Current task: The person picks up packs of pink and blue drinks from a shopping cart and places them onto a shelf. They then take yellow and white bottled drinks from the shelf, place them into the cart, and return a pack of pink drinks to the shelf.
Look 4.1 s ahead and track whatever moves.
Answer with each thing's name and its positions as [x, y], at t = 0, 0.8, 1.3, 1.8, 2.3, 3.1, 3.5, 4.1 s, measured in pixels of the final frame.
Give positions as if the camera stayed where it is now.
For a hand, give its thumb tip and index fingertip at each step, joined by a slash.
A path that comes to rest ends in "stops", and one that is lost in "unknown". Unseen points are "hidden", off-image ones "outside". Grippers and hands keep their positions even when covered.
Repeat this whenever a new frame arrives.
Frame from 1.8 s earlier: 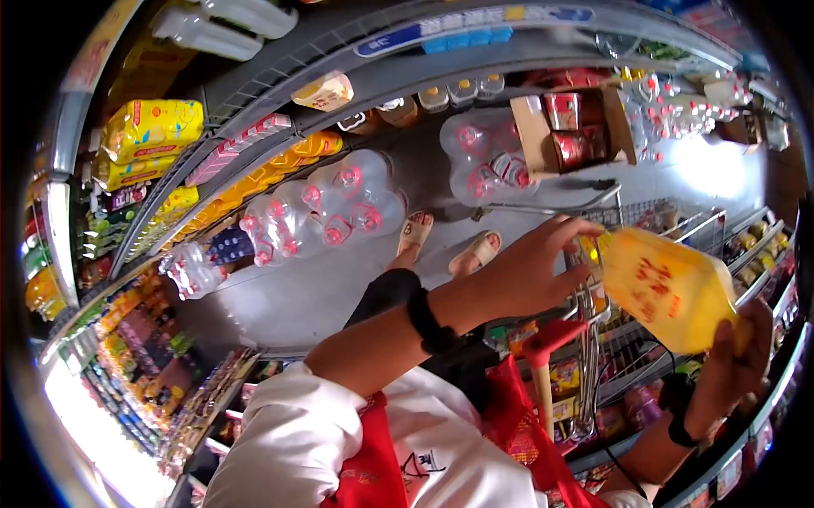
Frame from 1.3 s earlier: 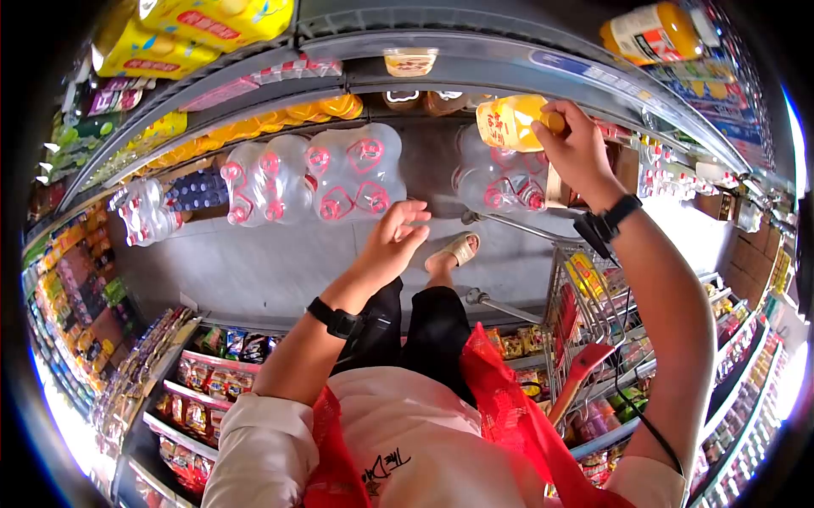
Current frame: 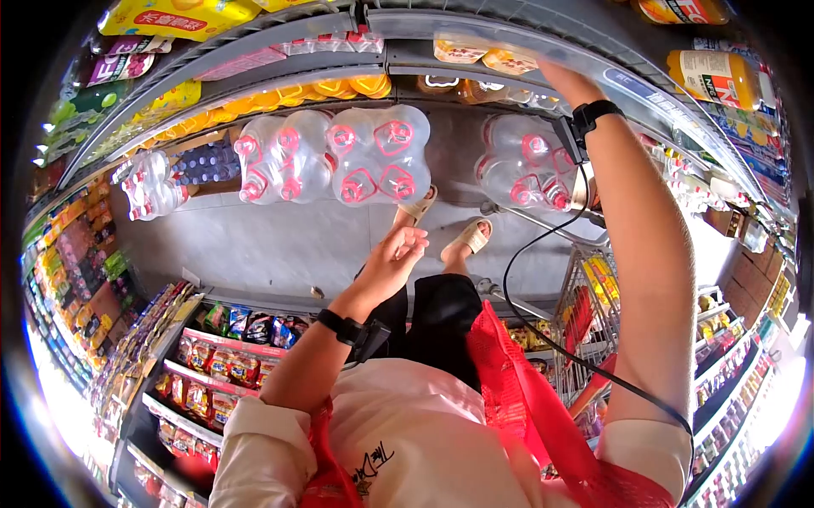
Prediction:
yellow-label drink bottle with white cap: [600, 279] [600, 279] [600, 279] [602, 280] [689, 393] [435, 69] outside outside
wire shopping cart with red trim: [598, 311] [598, 311] [603, 325] [612, 322] [631, 332] stops
left hand: [418, 247]/[422, 237] [638, 365]/[646, 346] [606, 393]/[619, 386] [615, 386]/[622, 380] [620, 407]/[666, 387] [582, 183]/outside outside unknown
right hand: [536, 55]/[547, 47] [757, 332]/[754, 307] [662, 315]/[660, 312] [613, 300]/[618, 293] [685, 425]/[694, 417] outside [573, 489]/[601, 461] [585, 491]/[607, 465]

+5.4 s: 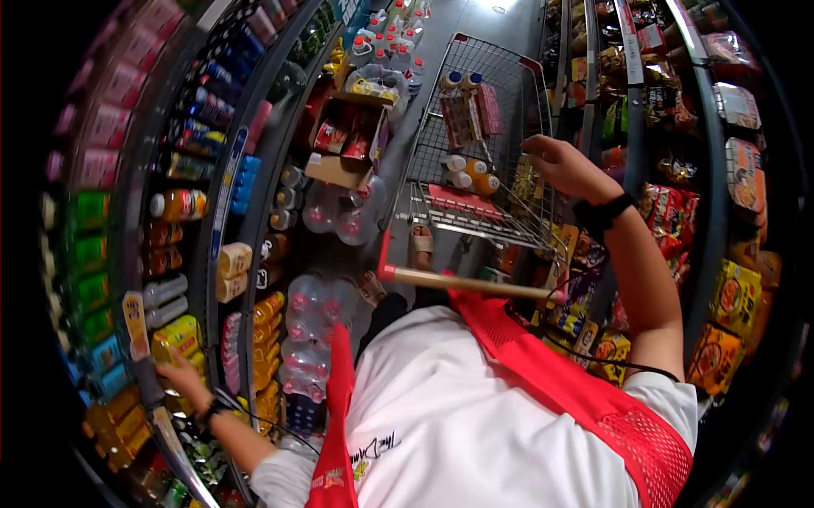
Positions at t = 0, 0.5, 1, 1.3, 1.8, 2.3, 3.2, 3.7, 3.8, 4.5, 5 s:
milky drink bottle with blue cap: [472, 81] [472, 81] [469, 82] [477, 90] [329, 242] [197, 308] [395, 387] [391, 376] [378, 368] [310, 301] [249, 311]
wire shopping cart with red trim: [483, 152] [480, 145] [465, 142] [451, 140] [451, 140] [451, 140] [476, 162] [489, 187] [494, 184] [513, 168] [513, 168]
left hand: [167, 346]/[166, 360] [418, 235]/[399, 208] [410, 234]/[402, 216] [421, 224]/[397, 199] [337, 242]/[313, 218] [209, 294]/[198, 299] [397, 387]/[387, 374] [401, 382]/[382, 364] [392, 370]/[369, 355] [325, 300]/[313, 297] [250, 310]/[237, 307]
right hand: [532, 156]/[525, 147] [483, 88]/[485, 82] [471, 85]/[475, 79] [484, 89]/[480, 76] [332, 251]/[310, 207] [362, 237]/[359, 229] [381, 283]/[373, 248] [407, 282]/[376, 246] [417, 287]/[382, 250] [335, 312]/[329, 297] [249, 264]/[241, 242]

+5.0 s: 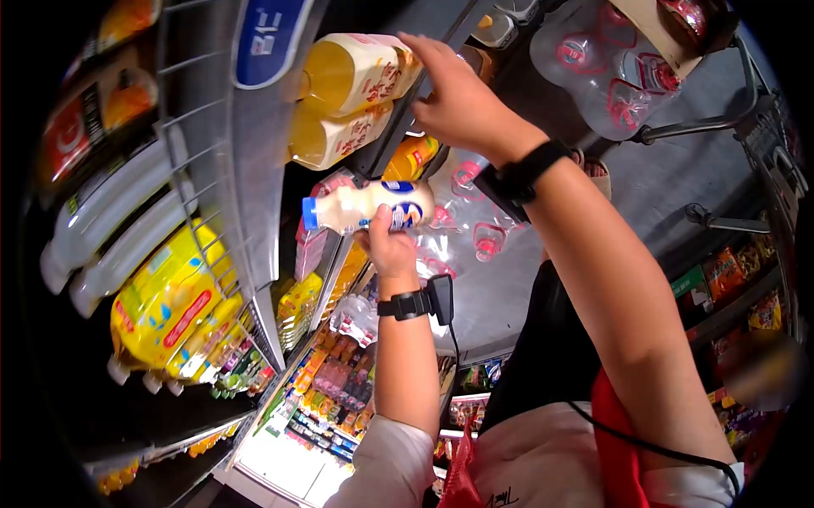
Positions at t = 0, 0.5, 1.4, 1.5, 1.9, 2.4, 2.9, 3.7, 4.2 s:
square yellow juice bottle with cream label: [356, 72] [342, 84] [347, 98] stops
milky drink bottle with blue cap: [375, 207] [375, 175] [400, 52] [392, 39] [335, 21] hidden hidden hidden hidden
left hand: [378, 207]/[348, 182] [376, 168]/[348, 155] [453, 25]/[420, 32] [435, 16]/[408, 22] [510, 207]/[468, 171] [475, 240]/[458, 221] [550, 272]/[544, 251] unknown
right hand: [412, 95]/[405, 35] [387, 98]/[366, 46] [467, 80]/[450, 11] [436, 53]/[427, 5] [379, 26]/[375, 15] [330, 23]/[324, 21] [463, 216]/[469, 207] unknown

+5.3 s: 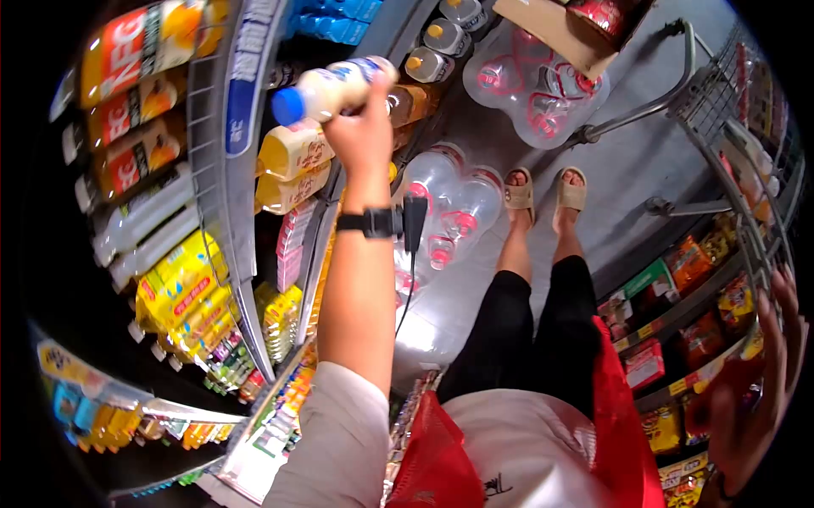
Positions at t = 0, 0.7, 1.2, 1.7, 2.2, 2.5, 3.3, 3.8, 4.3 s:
milky drink bottle with blue cap: [337, 89] [281, 71] hidden hidden hidden hidden hidden hidden hidden
cloudy white bottle with white cap: [747, 149] [747, 149] [747, 149] [747, 141] hidden hidden [210, 310] [195, 236] [197, 225]
wire shopping cart with red trim: [750, 171] [750, 171] [750, 171] [752, 167] [790, 194] hidden hidden hidden hidden
left hand: [381, 76]/[357, 72] [307, 51]/[287, 68] [697, 370]/[712, 312] [732, 370]/[768, 304] unknown
right hand: [726, 382]/[766, 293] [701, 402]/[727, 353] unknown

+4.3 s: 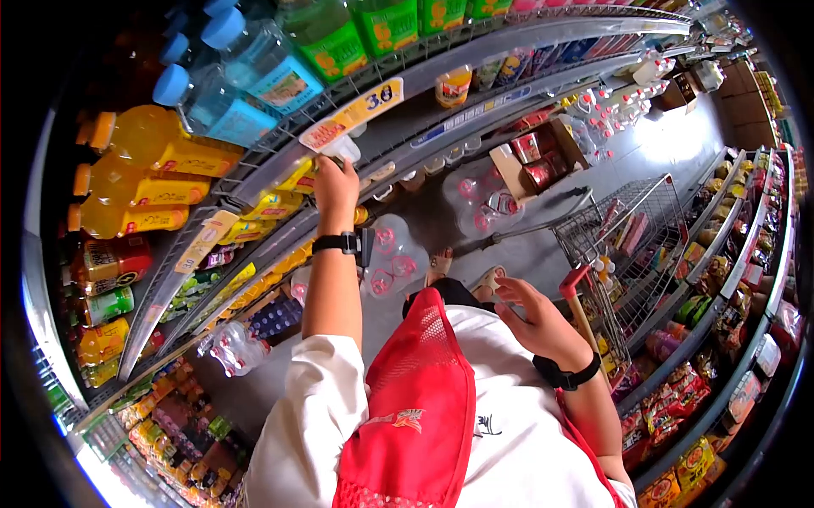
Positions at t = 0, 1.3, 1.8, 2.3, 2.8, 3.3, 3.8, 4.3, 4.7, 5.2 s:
cloudy white bottle with white cap: [596, 262] [596, 262] [596, 257] [623, 256] [612, 271] [369, 127] [364, 135] [359, 138] [353, 129] [353, 129]
left hand: [350, 158]/[329, 160] [321, 135]/[299, 133] [361, 188]/[336, 143] [494, 294]/[500, 279] [600, 288]/[623, 246] [387, 136]/[358, 122] [369, 144]/[351, 114] [339, 127]/[332, 124] [428, 171]/[415, 142] [519, 251]/[512, 227]
right hand: [499, 309]/[500, 285] [674, 298]/[672, 293] [592, 266]/[594, 263] [629, 265]/[630, 254] [625, 300]/[628, 289] [511, 309]/[504, 274] [529, 309]/[533, 278] [608, 288]/[618, 268] [638, 284]/[639, 281] [607, 266]/[611, 262]

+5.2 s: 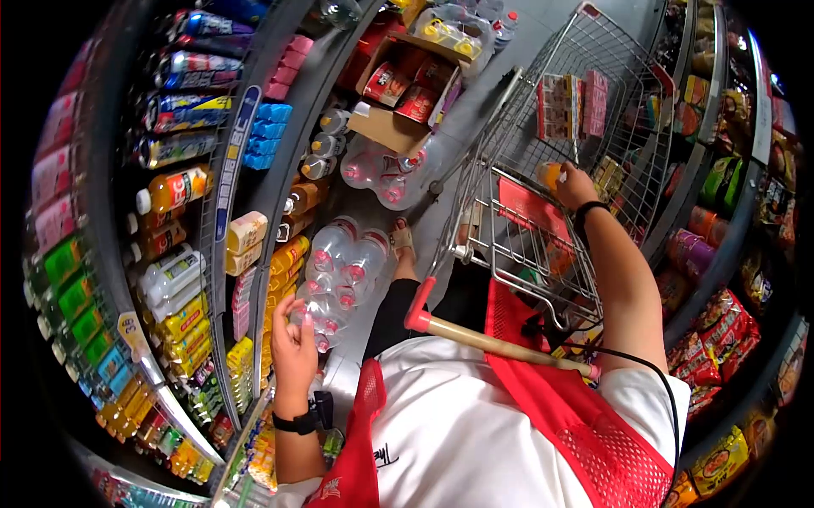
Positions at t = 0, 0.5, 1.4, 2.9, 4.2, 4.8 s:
orange NFC juice bottle with white cap: [557, 180] [406, 407] [168, 256] stops
orange NFC juice bottle with white cap: [548, 171] hidden hidden [567, 209] [258, 386] [203, 329]
orange NFC juice bottle with white cap: [175, 189] [175, 189] [175, 189] [175, 189] [167, 226] [137, 281]
left hand: [308, 319]/[291, 296] [362, 419]/[338, 419] [178, 247]/[160, 267] [282, 329]/[278, 318] [275, 388]/[245, 377] [223, 329]/[181, 324]
right hand: [558, 180]/[563, 171] [467, 440]/[437, 448] [340, 418]/[308, 396] [573, 215]/[580, 197] [176, 235]/[172, 198] [206, 281]/[191, 261]

